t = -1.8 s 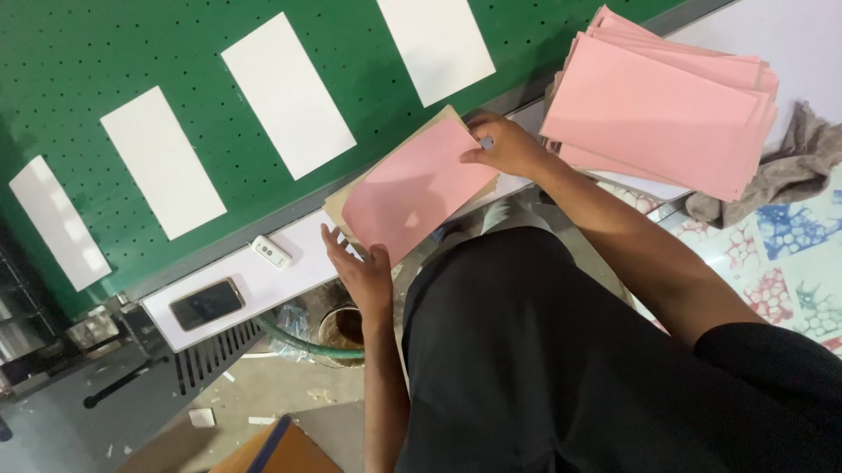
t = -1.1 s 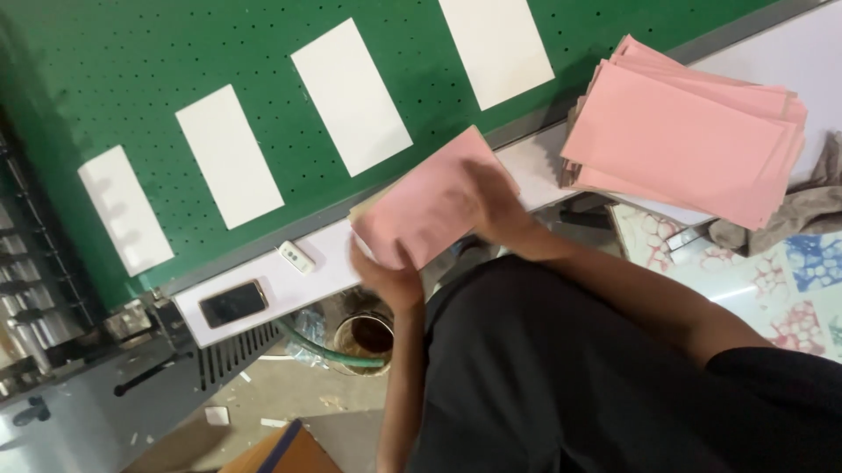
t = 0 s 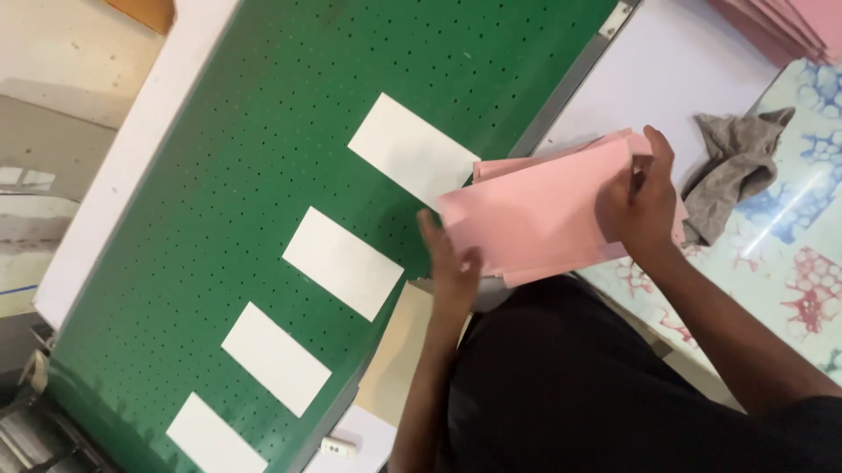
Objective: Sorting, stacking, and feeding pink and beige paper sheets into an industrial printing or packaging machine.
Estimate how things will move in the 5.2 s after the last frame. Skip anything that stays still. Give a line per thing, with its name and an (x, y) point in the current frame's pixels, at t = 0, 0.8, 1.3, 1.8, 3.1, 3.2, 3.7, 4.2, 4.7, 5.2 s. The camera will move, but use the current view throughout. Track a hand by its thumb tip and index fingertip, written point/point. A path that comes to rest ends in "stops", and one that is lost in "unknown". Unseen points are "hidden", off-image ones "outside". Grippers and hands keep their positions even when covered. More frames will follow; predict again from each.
pink sheet with white back: (342, 263) (342, 263) (345, 205) (397, 293) (414, 300) (413, 303) (417, 325) (412, 332) (398, 345) (392, 336)
left hand: (477, 249)/(429, 212) (324, 393)/(278, 440) (351, 388)/(319, 400) (342, 368)/(335, 356) (368, 408)/(359, 406) (372, 413)/(364, 410) (388, 419)/(381, 420) (390, 424)/(345, 439) (376, 419)/(338, 434) (366, 411)/(332, 433)
right hand: (628, 171)/(652, 129) (393, 238)/(353, 244) (371, 248)/(335, 248) (378, 369)/(367, 362) (419, 298)/(418, 278) (420, 298)/(419, 278) (424, 304)/(422, 285) (406, 316)/(391, 278) (390, 347)/(364, 311) (398, 311)/(378, 287)

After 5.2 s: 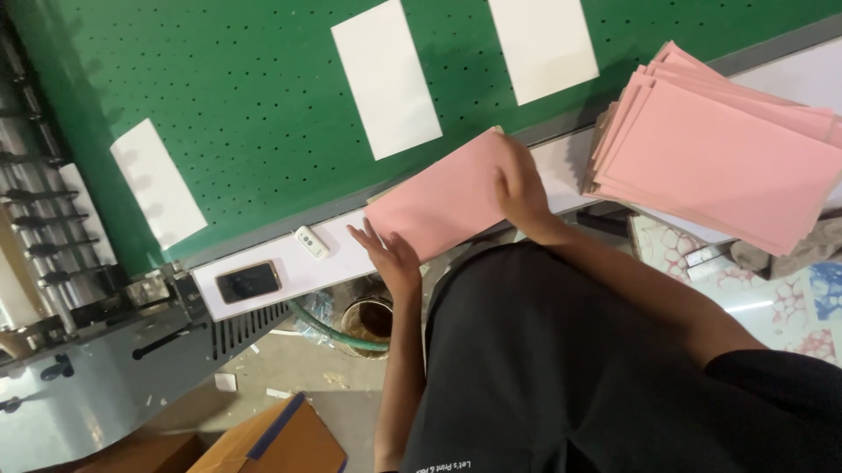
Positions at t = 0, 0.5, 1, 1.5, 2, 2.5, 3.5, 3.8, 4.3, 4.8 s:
pink sheet with white back: (441, 197) (501, 180) (751, 113) (765, 137) stops
pink sheet with white back: (385, 79) (385, 79) (385, 79) (385, 79) (385, 79) (385, 79) outside outside outside (555, 84)
left hand: (395, 234)/(350, 230) (417, 205)/(391, 181) (618, 110)/(573, 75) (547, 143)/(521, 113) (473, 219)/(440, 211) (491, 170)/(474, 149) (475, 183)/(461, 168) (473, 185)/(461, 171) (496, 136)/(469, 114) (454, 155)/(453, 151)
right hand: (496, 169)/(501, 134) (596, 136)/(653, 85) outside outside (546, 91)/(540, 73) (568, 126)/(558, 59) outside outside (633, 30)/(622, 22) (617, 79)/(616, 84)

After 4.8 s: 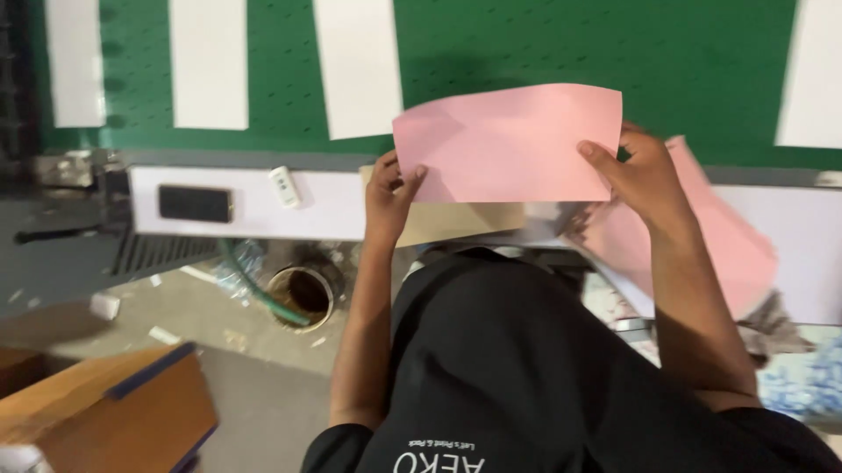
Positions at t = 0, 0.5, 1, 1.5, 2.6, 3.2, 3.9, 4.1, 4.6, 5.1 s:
pink sheet with white back: (508, 145) (486, 158) (490, 167) (466, 177) (463, 174) (439, 178) (697, 227) (699, 220) stops
pink sheet with white back: (359, 63) (359, 63) (359, 63) (359, 63) (359, 63) (359, 63) (359, 63) (359, 63) outside (501, 133)
left hand: (420, 167)/(421, 162) (412, 188)/(403, 186) (416, 200)/(406, 192) (409, 205)/(396, 198) (418, 207)/(418, 169) (428, 197)/(366, 171) (682, 185)/(694, 131) (574, 176)/(576, 142) (478, 174)/(471, 159) (430, 109)/(410, 92)
right hand: (583, 146)/(582, 149) (537, 152)/(544, 146) (539, 157)/(545, 154) (531, 162)/(538, 155) (459, 181)/(471, 135) (523, 162)/(582, 112) outside (719, 151)/(770, 114) (680, 8)/outside (557, 105)/(554, 106)

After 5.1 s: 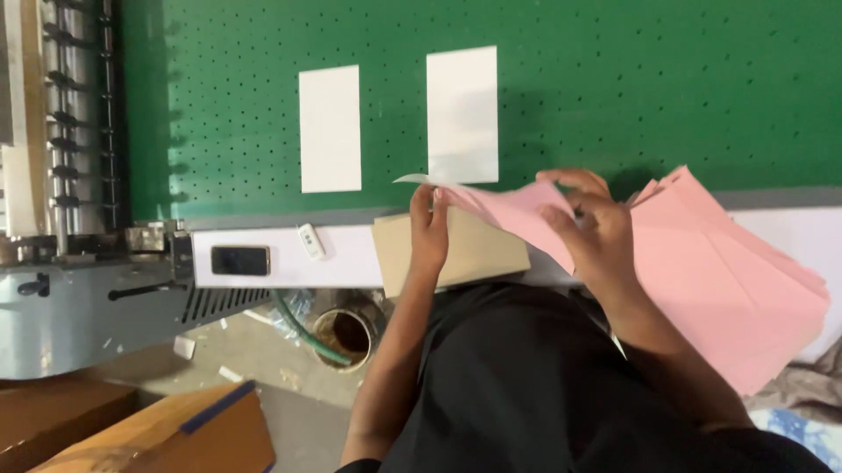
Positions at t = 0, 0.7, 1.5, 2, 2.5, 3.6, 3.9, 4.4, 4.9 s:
pink sheet with white back: (507, 210) (399, 210) (397, 218) (396, 219) (404, 223) (655, 236) (660, 243) stops
pink sheet with white back: (330, 129) (330, 129) (330, 129) (330, 129) (330, 129) (330, 129) (330, 129) (478, 51) (439, 193)
left hand: (441, 192)/(426, 174) (355, 240)/(350, 243) (342, 257)/(334, 253) (341, 258)/(333, 256) (345, 267)/(317, 250) (425, 214)/(406, 182) (458, 163)/(449, 136) (431, 187)/(416, 153) (400, 162)/(415, 151)
right hand: (539, 217)/(538, 215) (471, 188)/(489, 187) (460, 201)/(469, 193) (450, 209)/(477, 178) (478, 233)/(508, 197) (751, 285)/(815, 295) (711, 267)/(763, 265) (500, 103)/(498, 85) (447, 203)/(455, 200)

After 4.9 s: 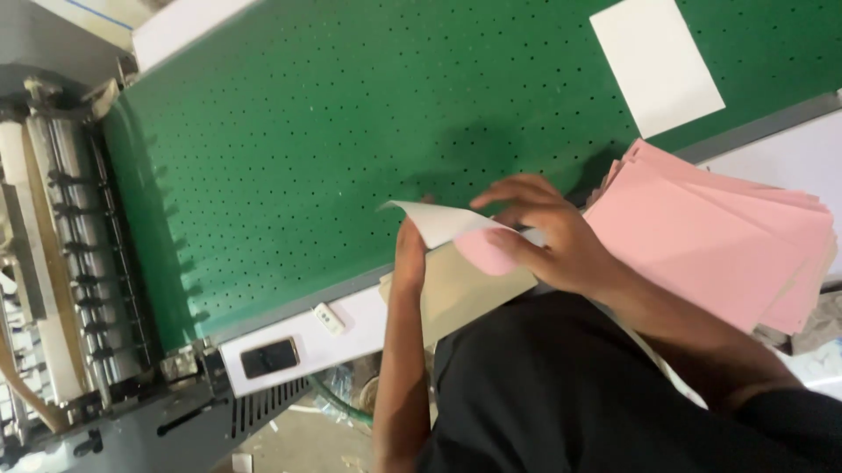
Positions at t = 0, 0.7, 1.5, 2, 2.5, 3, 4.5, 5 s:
stack of pink-covered boards: (713, 239) (713, 239) (713, 239) (713, 239) (713, 239) (713, 239) (720, 186) (658, 155)
left hand: (414, 212)/(423, 198) (415, 280)/(406, 277) (417, 279)/(408, 273) (406, 286)/(395, 283) (412, 288)/(377, 276) (451, 256)/(409, 240) (675, 94)/(642, 83) (578, 114)/(562, 104)
right hand: (488, 241)/(492, 235) (528, 225)/(544, 220) (522, 213)/(524, 205) (508, 215)/(516, 204) (502, 234)/(514, 198) (493, 226)/(534, 178) outside (797, 135)/outside

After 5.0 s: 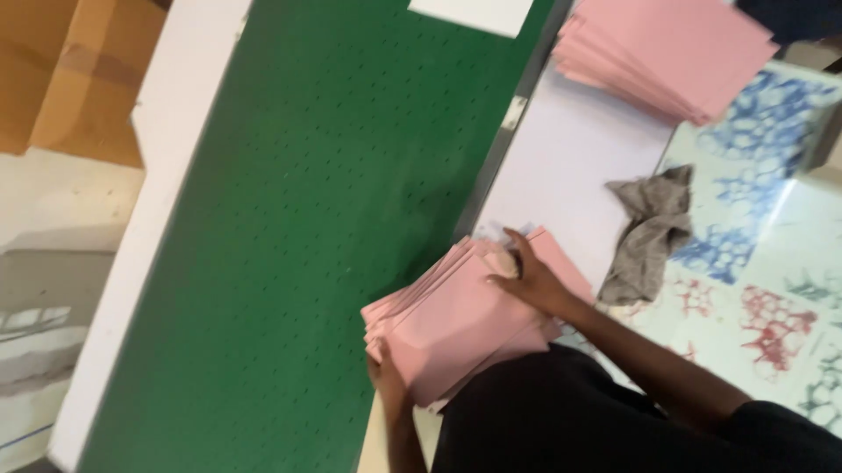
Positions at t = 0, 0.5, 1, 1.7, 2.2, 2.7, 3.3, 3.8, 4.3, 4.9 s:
stack of pink-covered boards: (454, 322) (453, 319) (470, 322) (476, 335) (475, 346) (489, 348) (485, 344) (484, 341) (473, 348) (490, 350)
left hand: (383, 350)/(373, 344) (379, 338)/(377, 330) (343, 369)/(361, 322) (389, 333)/(400, 316) (379, 335)/(402, 327) (370, 347)/(407, 314) (412, 342)/(409, 309) (364, 347)/(394, 312) (372, 349)/(375, 321) (444, 385)/(379, 350)
right hand: (489, 280)/(509, 228) (491, 278)/(509, 227) (571, 244)/(537, 207) (520, 269)/(514, 241) (535, 254)/(508, 252) (566, 259)/(520, 254) (513, 285)/(501, 256) (554, 253)/(517, 245) (535, 272)/(524, 248) (554, 351)/(564, 265)

